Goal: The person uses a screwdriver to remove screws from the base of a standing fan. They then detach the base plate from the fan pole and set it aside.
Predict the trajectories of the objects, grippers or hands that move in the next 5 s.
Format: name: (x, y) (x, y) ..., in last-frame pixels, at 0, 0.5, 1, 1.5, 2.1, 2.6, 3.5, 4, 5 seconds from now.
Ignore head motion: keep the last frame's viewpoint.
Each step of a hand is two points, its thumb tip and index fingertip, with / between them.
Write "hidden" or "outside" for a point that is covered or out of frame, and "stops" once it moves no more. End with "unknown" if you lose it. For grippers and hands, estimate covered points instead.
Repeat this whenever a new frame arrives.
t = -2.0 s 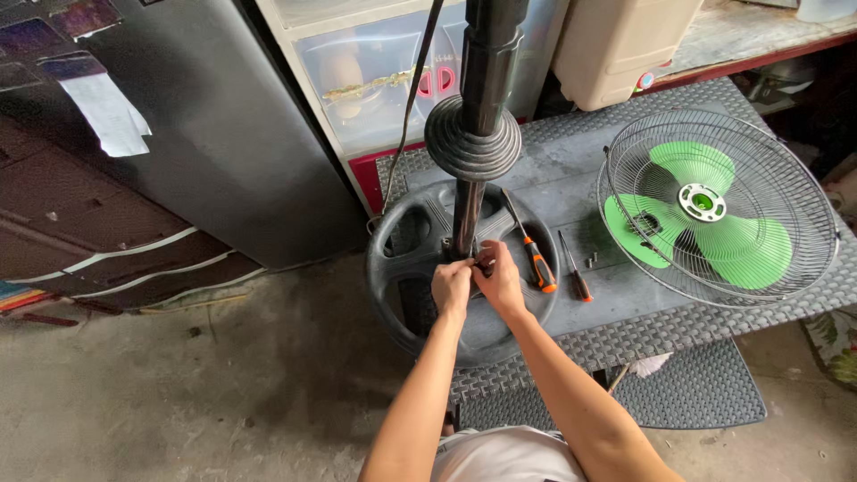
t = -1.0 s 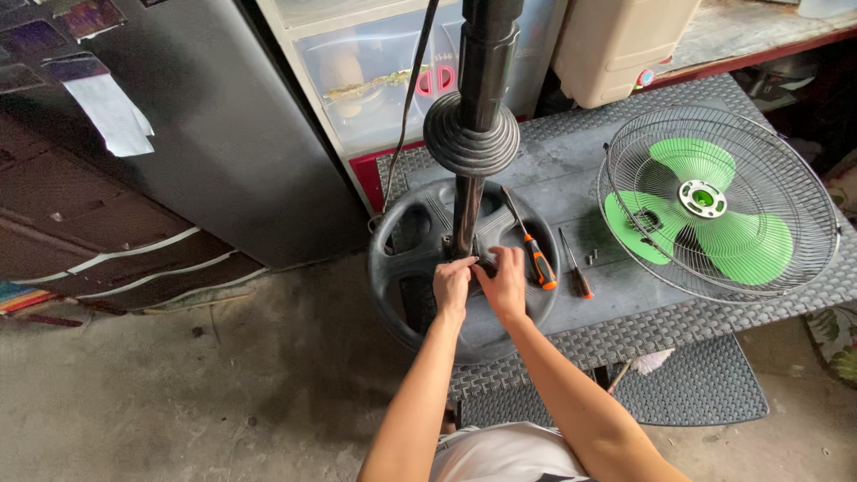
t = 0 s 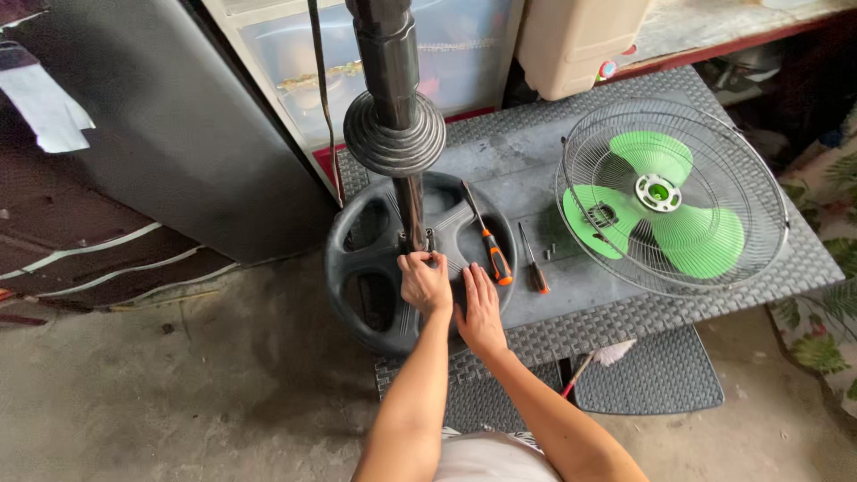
black fan pole with motor: (392, 80) (392, 80) (392, 80) (392, 80) (392, 80) (392, 80) (316, 30) (222, 145) (270, 218)
small metal screw: hidden hidden (425, 260) (466, 268) (578, 261) (566, 286) stops
left hand: (435, 251)/(424, 256) (437, 247)/(429, 252) (426, 270)/(425, 255) (431, 291)/(433, 278) (438, 262)/(415, 253) (407, 145)/(347, 127) (360, 73)/(363, 88) (272, 181)/(277, 197) (298, 264)/(295, 270)
right hand: (457, 305)/(469, 267) (441, 253)/(444, 245) (433, 254)/(436, 240) (474, 259)/(470, 259) (566, 262)/(591, 252) (461, 261)/(472, 239) (395, 223)/(397, 189) (423, 289)/(441, 245) (437, 300)/(467, 267)

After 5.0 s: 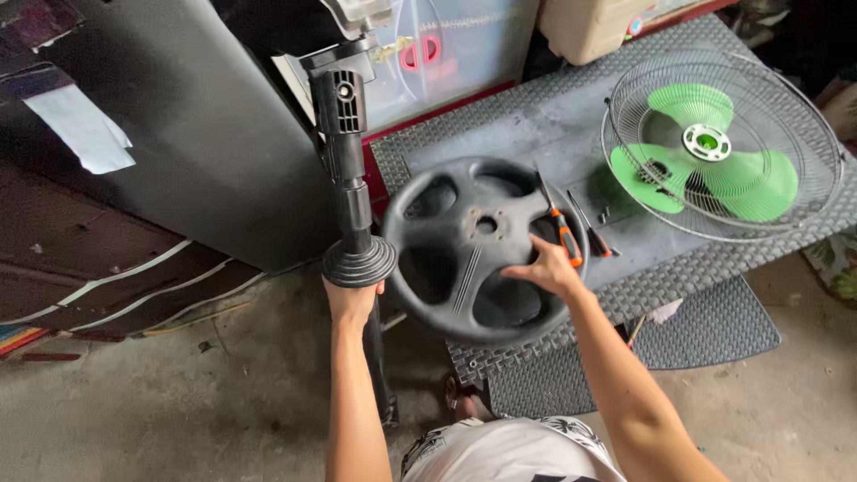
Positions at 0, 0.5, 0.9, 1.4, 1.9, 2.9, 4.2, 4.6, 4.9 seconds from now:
black fan pole with motor: (352, 208) (350, 204) (357, 211) (374, 218) (375, 220) (410, 222) (444, 265) (430, 267) (456, 254)
round dark gray fan base: (482, 241) (513, 152) (485, 191) (484, 217) (489, 204) stops
small silver nut: (474, 364) (474, 364) (474, 364) (474, 364) (474, 364) (474, 364) (474, 364) (471, 345) (608, 278)
left hand: (382, 252)/(381, 258) (378, 247)/(378, 260) (383, 250)/(383, 257) (395, 259)/(397, 268) (397, 260)/(398, 275) (432, 272)/(431, 276) (476, 312)/(474, 316) (463, 318)/(459, 317) (482, 298)/(484, 308)
right hand: (506, 274)/(527, 237) (556, 183)/(546, 192) (495, 232)/(520, 208) (492, 254)/(525, 222) (467, 274)/(477, 250) (507, 273)/(512, 262) (494, 347)/(480, 329) (478, 354)/(473, 346) (597, 269)/(600, 270)

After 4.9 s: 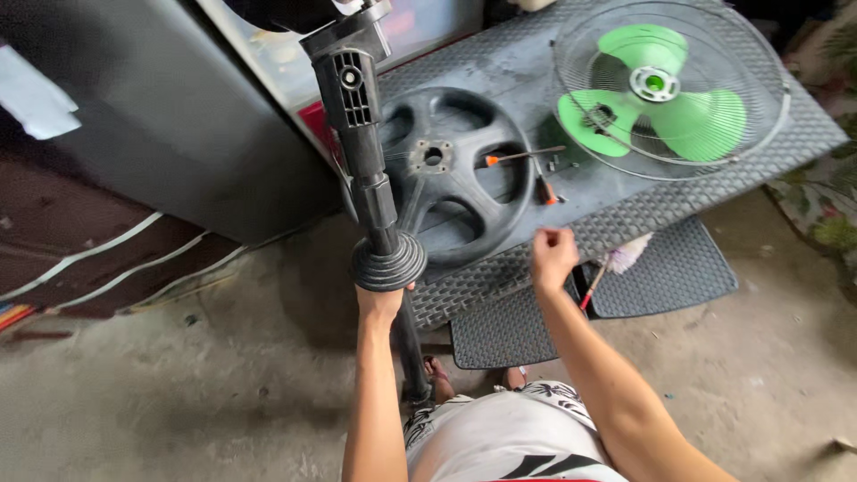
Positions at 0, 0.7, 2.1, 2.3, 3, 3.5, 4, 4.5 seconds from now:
black fan pole with motor: (376, 208) (420, 198) (422, 211) (418, 216) (426, 256) (420, 294) (432, 308) (417, 272)
small silver nut: (550, 238) (577, 252) stops
left hand: (406, 251)/(408, 260) (446, 259)/(437, 247) (397, 328)/(383, 332) (391, 323)/(387, 331) (400, 420)/(397, 411) (391, 431)/(388, 445) (402, 468)/(399, 454) (361, 410)/(375, 414)
right hand: (541, 230)/(545, 232) (402, 206)/(406, 187) (423, 171)/(409, 192) (402, 265)/(393, 285) (428, 352)/(412, 354) (456, 364)/(419, 362) (475, 373)/(432, 373) (411, 400)/(403, 386)

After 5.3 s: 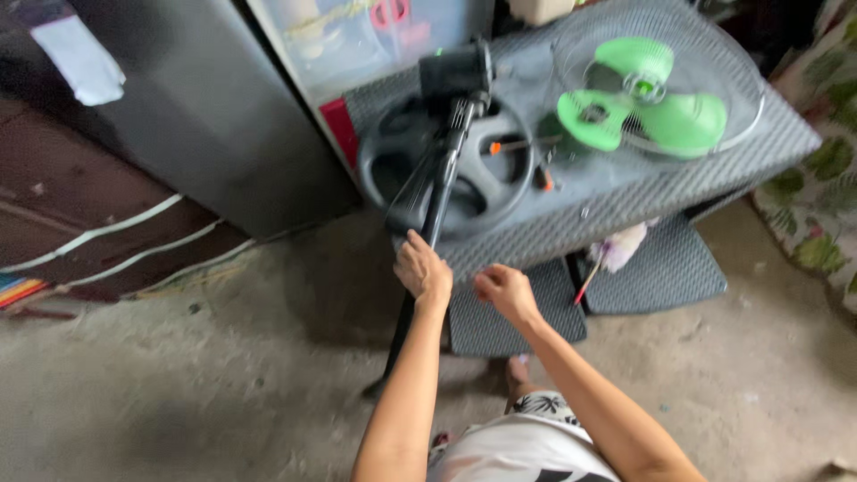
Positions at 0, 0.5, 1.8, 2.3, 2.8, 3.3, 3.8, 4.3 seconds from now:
black fan pole with motor: (437, 208) (446, 202) (449, 161) (435, 173) (416, 181) (396, 188) (390, 195) (386, 199)
left hand: (440, 258)/(409, 233) (450, 265)/(442, 276) (465, 180)/(466, 189) (439, 187)/(444, 177) (431, 191)/(410, 188) (410, 186)/(398, 181) (404, 197)/(391, 198) (400, 192)/(404, 190)
right hand: (477, 276)/(479, 282) (442, 172)/(439, 187) (456, 98)/(446, 110) (440, 105)/(438, 114) (407, 129)/(420, 133) (425, 150)/(426, 147) (414, 151)/(401, 120) (448, 181)/(446, 157)

